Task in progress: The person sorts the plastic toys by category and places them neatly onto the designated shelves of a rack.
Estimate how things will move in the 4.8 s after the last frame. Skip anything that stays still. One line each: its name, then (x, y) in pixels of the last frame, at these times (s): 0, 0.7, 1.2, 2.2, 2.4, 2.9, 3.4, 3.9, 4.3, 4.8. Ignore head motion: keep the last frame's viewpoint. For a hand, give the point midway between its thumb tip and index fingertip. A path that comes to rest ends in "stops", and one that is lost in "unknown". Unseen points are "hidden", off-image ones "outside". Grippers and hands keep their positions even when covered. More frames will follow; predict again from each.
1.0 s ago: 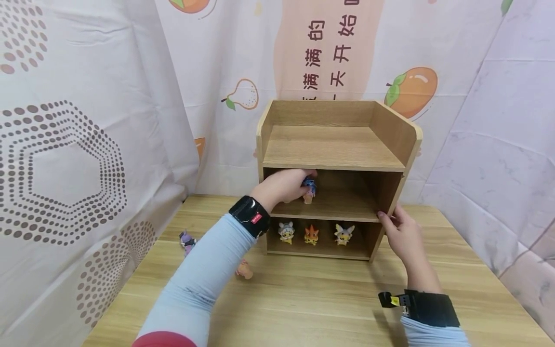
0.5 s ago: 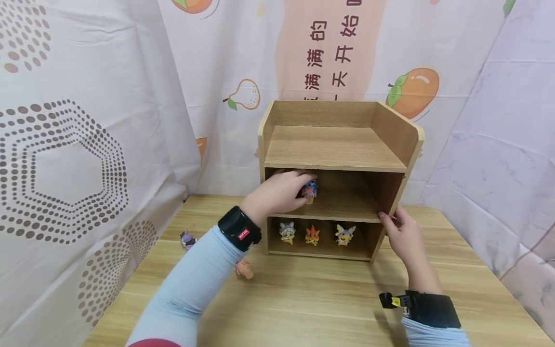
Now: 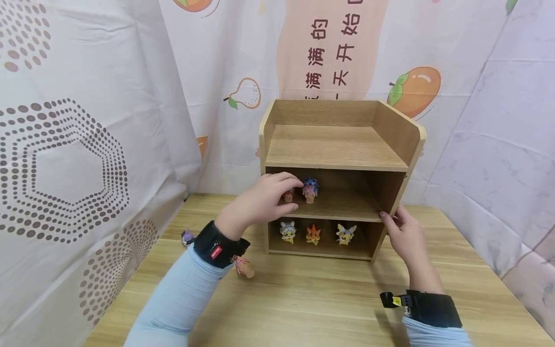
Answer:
left hand: (305, 197) (270, 204) (254, 212) (246, 210) (247, 210) (248, 214) (249, 214) (246, 220) (243, 223) (240, 222)

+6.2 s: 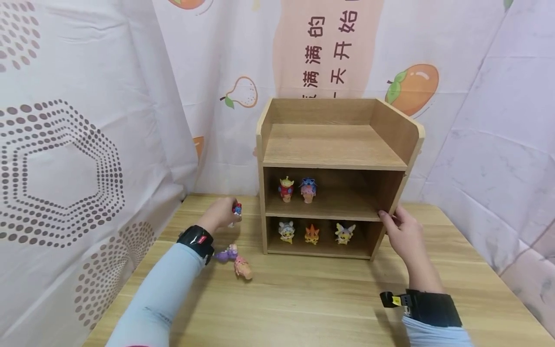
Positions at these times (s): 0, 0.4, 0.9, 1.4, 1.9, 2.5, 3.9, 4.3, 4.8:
blue and white ice cream toy with red top: (237, 210) (232, 206) (233, 205) (237, 207) (245, 212) (261, 218) (303, 214) (311, 210) (322, 206)
left hand: (243, 215) (240, 210) (241, 209) (245, 211) (254, 213) (270, 218) (312, 217) (320, 214) (331, 208)

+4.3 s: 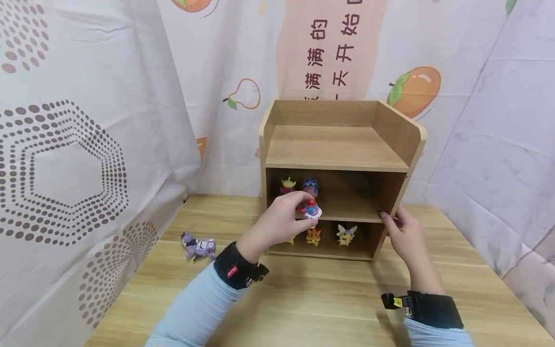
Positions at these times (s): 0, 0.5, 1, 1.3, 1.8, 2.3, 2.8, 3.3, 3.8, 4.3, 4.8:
blue and white ice cream toy with red top: (312, 210) (323, 207) (332, 201) (335, 199) (336, 196) (339, 193) (338, 190) stops
left hand: (321, 214) (332, 209) (341, 203) (344, 200) (345, 198) (349, 195) (347, 192) (342, 191) (344, 185) stops

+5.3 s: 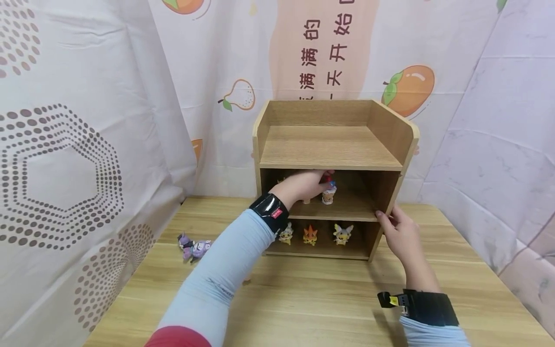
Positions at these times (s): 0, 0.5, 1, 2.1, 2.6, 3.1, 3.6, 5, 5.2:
left hand: (340, 179) (328, 188) (316, 207) (270, 249) (251, 258) (244, 266) (246, 270) stops

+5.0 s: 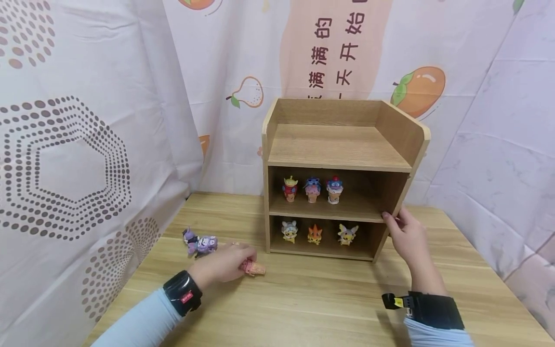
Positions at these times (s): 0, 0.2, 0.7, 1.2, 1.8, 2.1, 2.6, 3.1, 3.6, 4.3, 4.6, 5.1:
pink ice cream cone toy: (251, 267) (253, 267) (254, 265) (255, 265) (255, 264) (258, 260) (270, 252) (288, 242) (309, 232) (324, 218) (332, 213) (345, 207)
left hand: (252, 271) (252, 271) (255, 268) (257, 266) (259, 264) (264, 261) (273, 250) (291, 241) (312, 229) (326, 217) (335, 212) (351, 207)

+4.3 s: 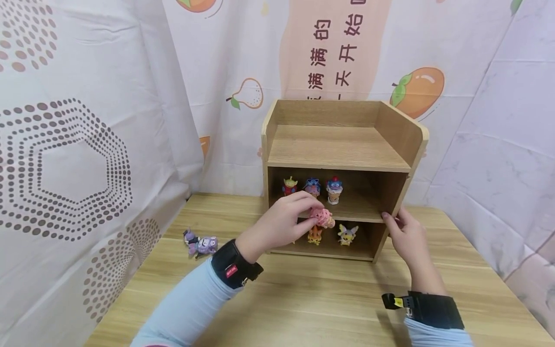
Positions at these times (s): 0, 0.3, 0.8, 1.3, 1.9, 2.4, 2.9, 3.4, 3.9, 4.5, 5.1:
pink ice cream cone toy: (323, 218) (330, 213) (344, 207) (351, 203) (360, 197) (366, 195) (363, 194) stops
left hand: (326, 216) (334, 211) (350, 207) (360, 201) (370, 193) (376, 193) (371, 194) (367, 190) (371, 190) (375, 189) (379, 188)

